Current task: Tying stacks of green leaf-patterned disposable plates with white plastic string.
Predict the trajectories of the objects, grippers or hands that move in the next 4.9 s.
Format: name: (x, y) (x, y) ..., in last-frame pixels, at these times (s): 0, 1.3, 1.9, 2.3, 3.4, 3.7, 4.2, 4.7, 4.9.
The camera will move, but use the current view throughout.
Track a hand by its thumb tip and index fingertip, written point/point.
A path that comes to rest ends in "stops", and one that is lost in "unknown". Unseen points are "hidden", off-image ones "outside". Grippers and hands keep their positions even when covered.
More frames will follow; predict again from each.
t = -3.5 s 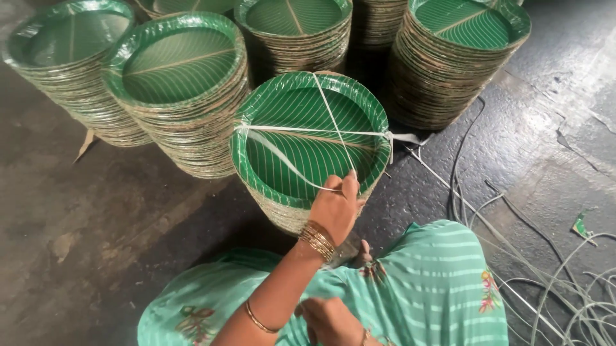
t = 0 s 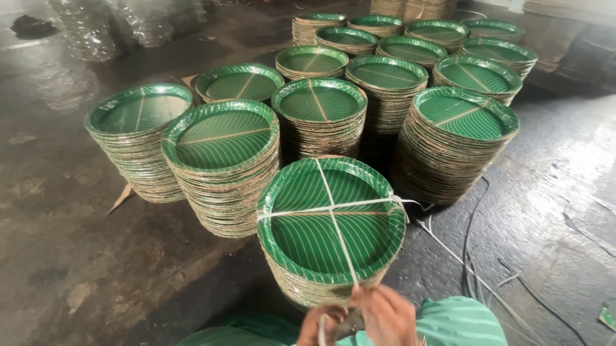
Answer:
white plastic string: (346, 259) (328, 262) (343, 293) (343, 282) (344, 276) (343, 277) (339, 271) (334, 256) (330, 255)
left hand: (333, 321)/(337, 309) (329, 298)/(327, 287) (342, 320)/(353, 326) (344, 323)/(351, 329) (340, 309)/(340, 318) (340, 319)/(339, 319) (349, 321)/(339, 303) (333, 264)/(336, 267) (331, 263)/(333, 266)
right hand: (362, 303)/(356, 296) outside (319, 274)/(312, 252) (348, 312)/(342, 319) (384, 246)/(380, 234) (358, 322)/(346, 305) (348, 317)/(342, 304) (351, 314)/(352, 307) (349, 315)/(347, 318)

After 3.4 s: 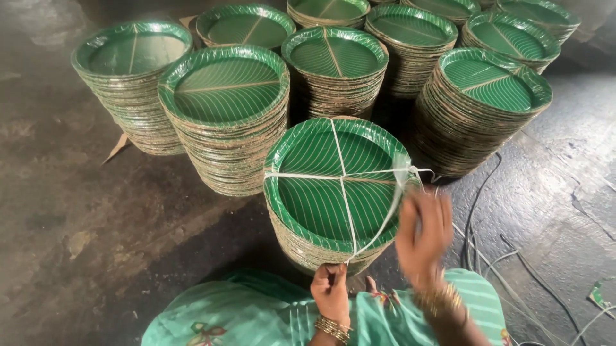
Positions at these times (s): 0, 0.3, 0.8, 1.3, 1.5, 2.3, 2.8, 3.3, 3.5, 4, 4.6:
white plastic string: (352, 235) (350, 237) (349, 230) (346, 215) (341, 214) (347, 223) (346, 217) (338, 243) (332, 251) stops
left hand: (343, 267)/(343, 275) (344, 275)/(343, 275) (355, 277)/(347, 260) (344, 223)/(346, 225) (341, 222)/(344, 225) (361, 254)/(359, 254) (343, 257)/(341, 254) (322, 270)/(324, 263) (318, 284)/(314, 275) (302, 273)/(304, 280) (306, 242)/(302, 244)
right hand: (399, 208)/(397, 196) (363, 278)/(353, 263) (353, 274)/(349, 261) (359, 270)/(361, 264) (355, 271)/(354, 274) (352, 283)/(350, 282) (350, 285)/(352, 287) (359, 270)/(354, 273) (357, 270)/(352, 279) (364, 265)/(359, 273) (357, 280)/(355, 289)

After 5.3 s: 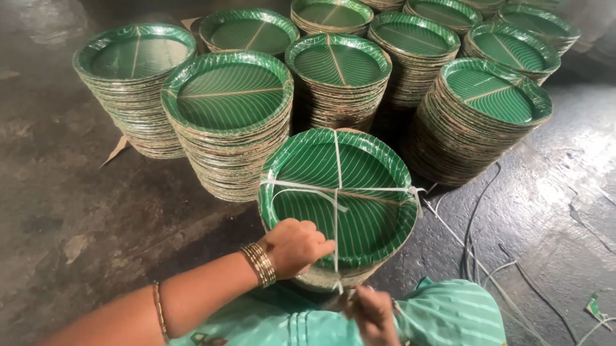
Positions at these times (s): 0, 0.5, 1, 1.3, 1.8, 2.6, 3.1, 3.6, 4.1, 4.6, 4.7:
white plastic string: (336, 255) (328, 255) (330, 270) (341, 271) (346, 264) (343, 268) (340, 275) (342, 283) (345, 292) (343, 285) (345, 287)
left hand: (312, 253)/(321, 249) (294, 267)/(309, 255) (326, 305)/(327, 287) (325, 302)/(330, 285) (325, 302)/(331, 283) (326, 300)/(331, 282) (328, 309)/(328, 297) (351, 323)/(357, 316) (339, 325)/(347, 319) (341, 327)/(349, 325) (345, 329)/(352, 326)
right hand: (349, 300)/(347, 304) (355, 281)/(355, 287) (320, 233)/(318, 241) (327, 238)/(330, 228) (358, 260)/(358, 239) (365, 315)/(364, 314) (388, 339)/(374, 329) (349, 301)/(340, 301) (359, 337)/(339, 325) (357, 334)/(345, 330) (357, 336)/(346, 331)

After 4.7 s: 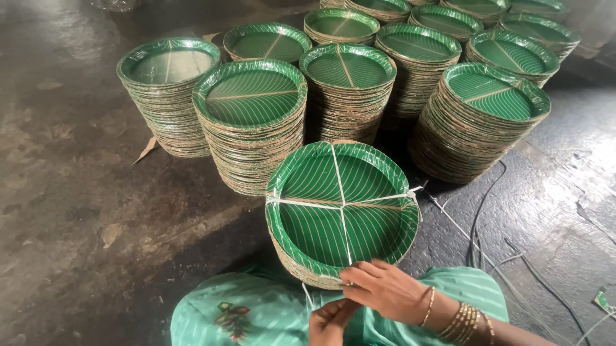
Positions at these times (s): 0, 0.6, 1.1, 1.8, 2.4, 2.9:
white plastic string: (349, 258) (349, 263) (347, 266) (345, 264) (342, 260) (325, 264)
left hand: (351, 303)/(357, 300) (346, 298)/(346, 300) (348, 299)/(352, 305) (291, 292)/(275, 282) (276, 173)/(270, 167) (293, 156)/(289, 146)
right hand: (361, 298)/(351, 293) (361, 298)/(353, 288) (383, 309)/(387, 305) (398, 237)/(391, 248) (391, 196)/(392, 193) (392, 193)/(395, 179)

